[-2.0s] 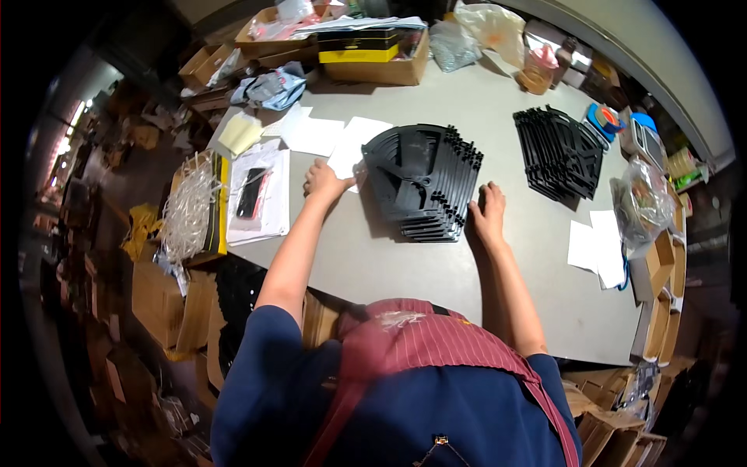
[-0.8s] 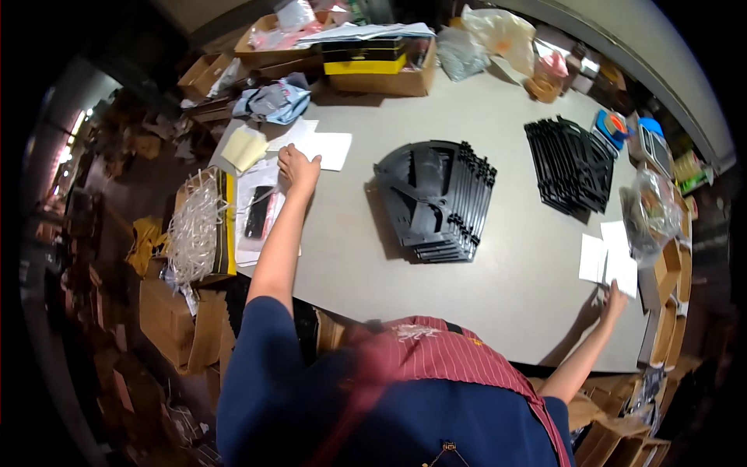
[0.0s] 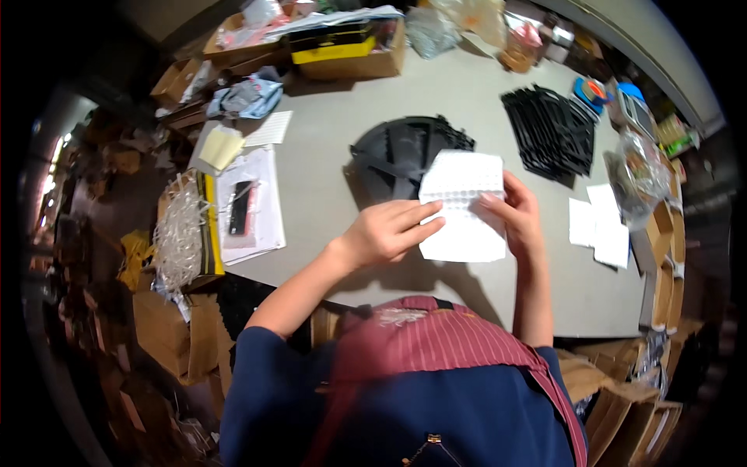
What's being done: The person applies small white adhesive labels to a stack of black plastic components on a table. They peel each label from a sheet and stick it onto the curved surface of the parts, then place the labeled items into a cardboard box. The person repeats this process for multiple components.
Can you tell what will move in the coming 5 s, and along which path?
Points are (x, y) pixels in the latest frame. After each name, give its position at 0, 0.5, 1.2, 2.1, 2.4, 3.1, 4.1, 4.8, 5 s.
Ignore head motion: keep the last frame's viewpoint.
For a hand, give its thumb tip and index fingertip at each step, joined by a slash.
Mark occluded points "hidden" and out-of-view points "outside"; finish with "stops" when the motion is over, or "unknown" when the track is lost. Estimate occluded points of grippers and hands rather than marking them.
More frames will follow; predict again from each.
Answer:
white sheet of small round labels: (463, 208) (445, 238) (484, 250) (489, 259) (492, 261) (497, 263) (445, 236) (443, 231) (448, 228)
left hand: (410, 229)/(440, 219) (430, 246)/(429, 221) (466, 262)/(463, 233) (468, 274)/(468, 249) (468, 278)/(466, 252) (463, 281)/(465, 260) (419, 261)/(418, 247) (422, 256)/(419, 237) (426, 254)/(422, 234)
right hand: (488, 194)/(484, 167) (464, 263)/(465, 224) (520, 275)/(514, 249) (513, 271)/(517, 240) (518, 272)/(523, 240) (535, 262)/(540, 232) (568, 266)/(590, 256) (576, 265)/(598, 252) (579, 264)/(601, 251)

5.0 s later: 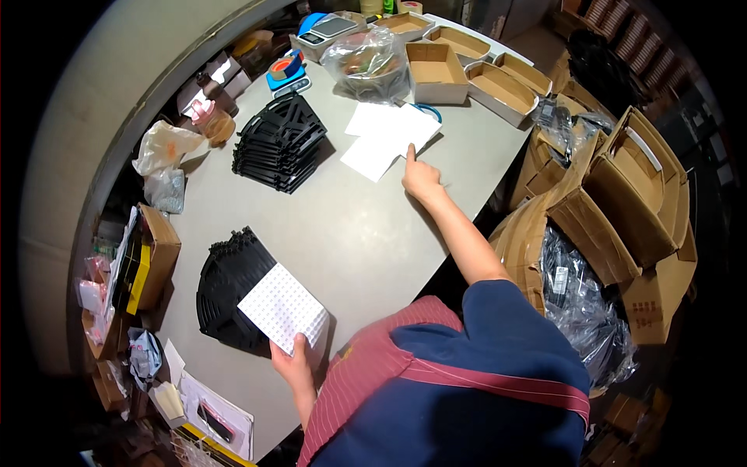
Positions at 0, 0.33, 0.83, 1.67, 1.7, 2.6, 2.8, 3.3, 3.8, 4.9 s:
white sheet of small round labels: (282, 307) (281, 306) (279, 306) (283, 300) (284, 302) (299, 366) (297, 363) (272, 371) (273, 370) (281, 368)
black fan-shaped plastic part: (229, 294) (229, 294) (229, 294) (229, 294) (229, 294) (229, 294) (229, 294) (229, 294) (229, 294) (340, 239)
left hand: (298, 334)/(284, 324) (297, 332)/(280, 322) (296, 331)/(277, 321) (299, 330)/(289, 323) (301, 330)/(294, 324) (283, 360)/(266, 347) (274, 363)/(269, 358) (257, 364)/(253, 363) (250, 371)/(256, 372) (259, 372)/(264, 374)
right hand: (412, 175)/(414, 144) (412, 171)/(418, 141) (417, 163)/(427, 133) (398, 147)/(403, 129) (382, 149)/(383, 133) (290, 367)/(280, 351) (285, 351)/(285, 339) (262, 358)/(254, 350) (219, 321)/(217, 319) (327, 234)/(342, 210)

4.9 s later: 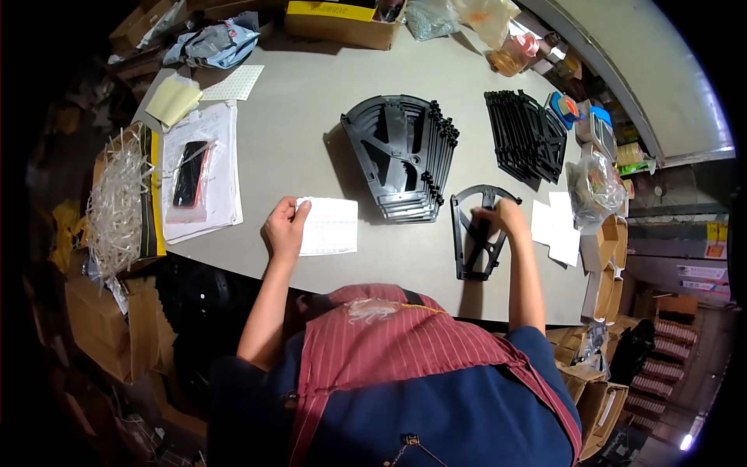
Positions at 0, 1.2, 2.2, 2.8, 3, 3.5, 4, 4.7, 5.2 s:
white sheet of small round labels: (327, 226) (323, 220) (339, 223) (369, 247) (346, 232) (329, 230) stops
black fan-shaped plastic part: (388, 149) (383, 144) (492, 242) (497, 245) (497, 245) (497, 245) hidden hidden hidden
black fan-shaped plastic part: hidden hidden (387, 147) (387, 147) (387, 147) (387, 147) (473, 216) (489, 240) (489, 240)
black fan-shaped plastic part: hidden hidden hidden hidden hidden hidden (387, 152) (387, 152) (416, 160)
left hand: (307, 203)/(303, 207) (301, 198)/(295, 204) (309, 200)/(309, 194) (355, 223)/(354, 219) (326, 205)/(327, 207) (309, 210)/(302, 212) (308, 207)/(304, 209) (307, 208)/(300, 209) (301, 208)/(299, 209)
right hand: (476, 213)/(497, 217) (380, 125)/(403, 125) (485, 229)/(499, 229) (399, 229)/(400, 222) (388, 204)/(387, 196) (394, 124)/(414, 123) (480, 203)/(489, 213) (397, 126)/(402, 120) (425, 157)/(441, 165)

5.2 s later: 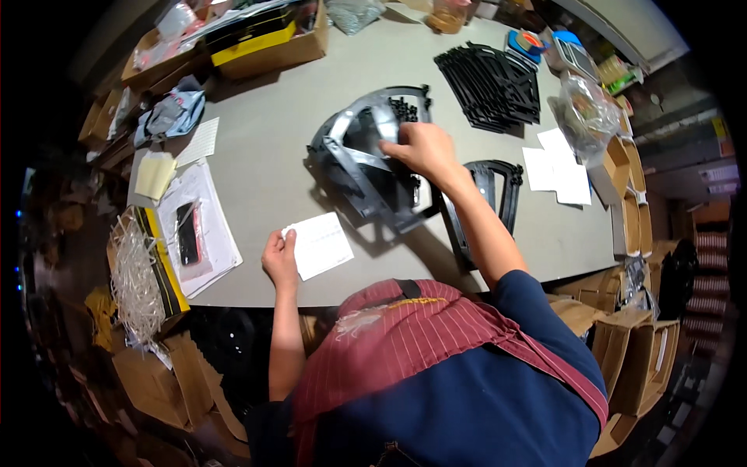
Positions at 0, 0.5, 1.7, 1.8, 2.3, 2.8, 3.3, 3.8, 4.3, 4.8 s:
white sheet of small round labels: (319, 245) (330, 236) (334, 244) (331, 247) (330, 246) (331, 245) (334, 242) (328, 243) (365, 234) (360, 245)
black fan-shaped plastic part: (379, 152) (475, 205) (480, 205) (480, 205) (480, 205) hidden hidden hidden hidden hidden
black fan-shaped plastic part: hidden (356, 157) (356, 157) (356, 157) (386, 159) (475, 205) (475, 205) hidden hidden hidden
black fan-shaped plastic part: hidden hidden hidden hidden hidden (362, 155) (363, 159) (450, 194) (476, 199) (476, 199)
left hand: (291, 232)/(291, 234) (293, 225)/(298, 225) (303, 226)/(303, 234) (300, 230)/(300, 237) (295, 232)/(298, 233) (299, 227)/(300, 233) (301, 229)/(301, 232) (293, 228)/(300, 228) (328, 210)/(324, 209) (322, 219)/(327, 221)
right hand: (382, 147)/(405, 148) (456, 185)/(480, 187) (362, 136)/(366, 129) (366, 128)/(370, 124) (395, 151)/(416, 152) (424, 143)/(426, 138) (359, 133)/(382, 126) (449, 179)/(468, 184) (377, 206)/(377, 191) (352, 197)/(343, 190)

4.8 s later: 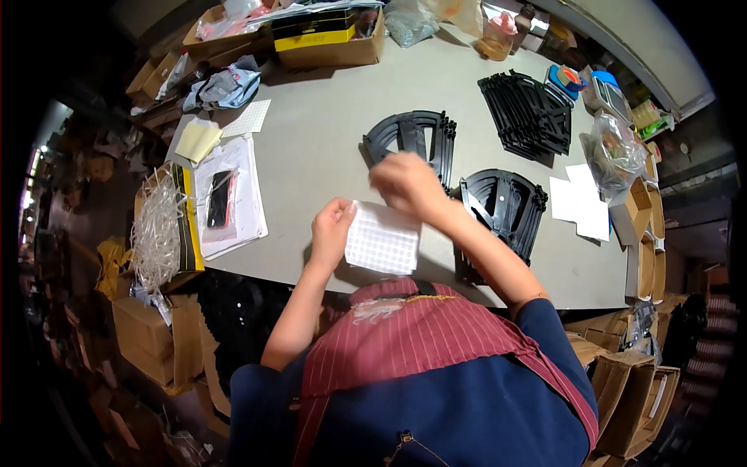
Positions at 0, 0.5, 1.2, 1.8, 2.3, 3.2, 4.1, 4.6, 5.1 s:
white sheet of small round labels: (383, 238) (367, 245) (362, 244) (360, 233) (365, 249) (367, 243) (349, 238) stops
black fan-shaped plastic part: (404, 146) (404, 146) (434, 152) (500, 214) (500, 214) (500, 214) (500, 214) hidden hidden
black fan-shaped plastic part: hidden hidden (416, 168) (416, 168) (416, 168) (416, 168) (408, 173) (490, 205) (505, 211)
left hand: (353, 207)/(356, 211) (341, 221)/(338, 224) (332, 222)/(330, 224) (318, 211)/(319, 208) (329, 227)/(325, 218) (359, 225)/(358, 221) (335, 223)/(329, 223) stops
right hand: (385, 188)/(378, 180) (408, 134)/(427, 132) (440, 146)/(451, 162) (439, 208)/(446, 193) (388, 238)/(390, 221) (405, 221)/(396, 211) (407, 159)/(434, 158) (489, 185)/(507, 199) (418, 147)/(416, 143)

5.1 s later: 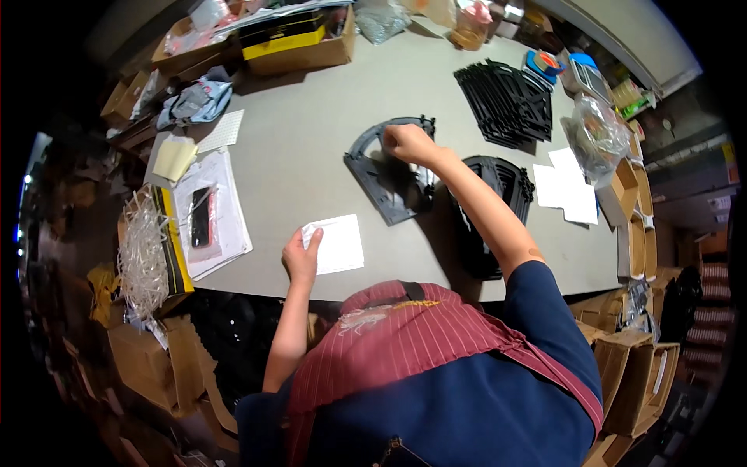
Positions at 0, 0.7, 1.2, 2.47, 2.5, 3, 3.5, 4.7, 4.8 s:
white sheet of small round labels: (334, 244) (330, 246) (332, 246) (328, 240) (326, 237) (354, 146) (358, 150) hidden hidden
black fan-shaped plastic part: (390, 168) (385, 158) (478, 206) hidden hidden hidden hidden hidden hidden
black fan-shaped plastic part: hidden hidden (394, 165) (477, 204) (477, 203) (479, 207) (456, 206) (311, 274) (301, 285)
left hand: (318, 230)/(314, 230) (316, 233)/(311, 233) (317, 232)/(312, 233) (307, 226)/(306, 223) (303, 224)/(304, 220) (340, 197)/(337, 164) (433, 203)/(434, 209) (323, 312)/(307, 298) (312, 323)/(295, 308)
right hand: (394, 146)/(391, 142) (380, 149)/(403, 152) (453, 162)/(459, 154) (472, 186)/(490, 189) (479, 191)/(496, 192) (505, 211)/(534, 198) (479, 211)/(509, 198) (382, 192)/(358, 201) (373, 204)/(346, 206)

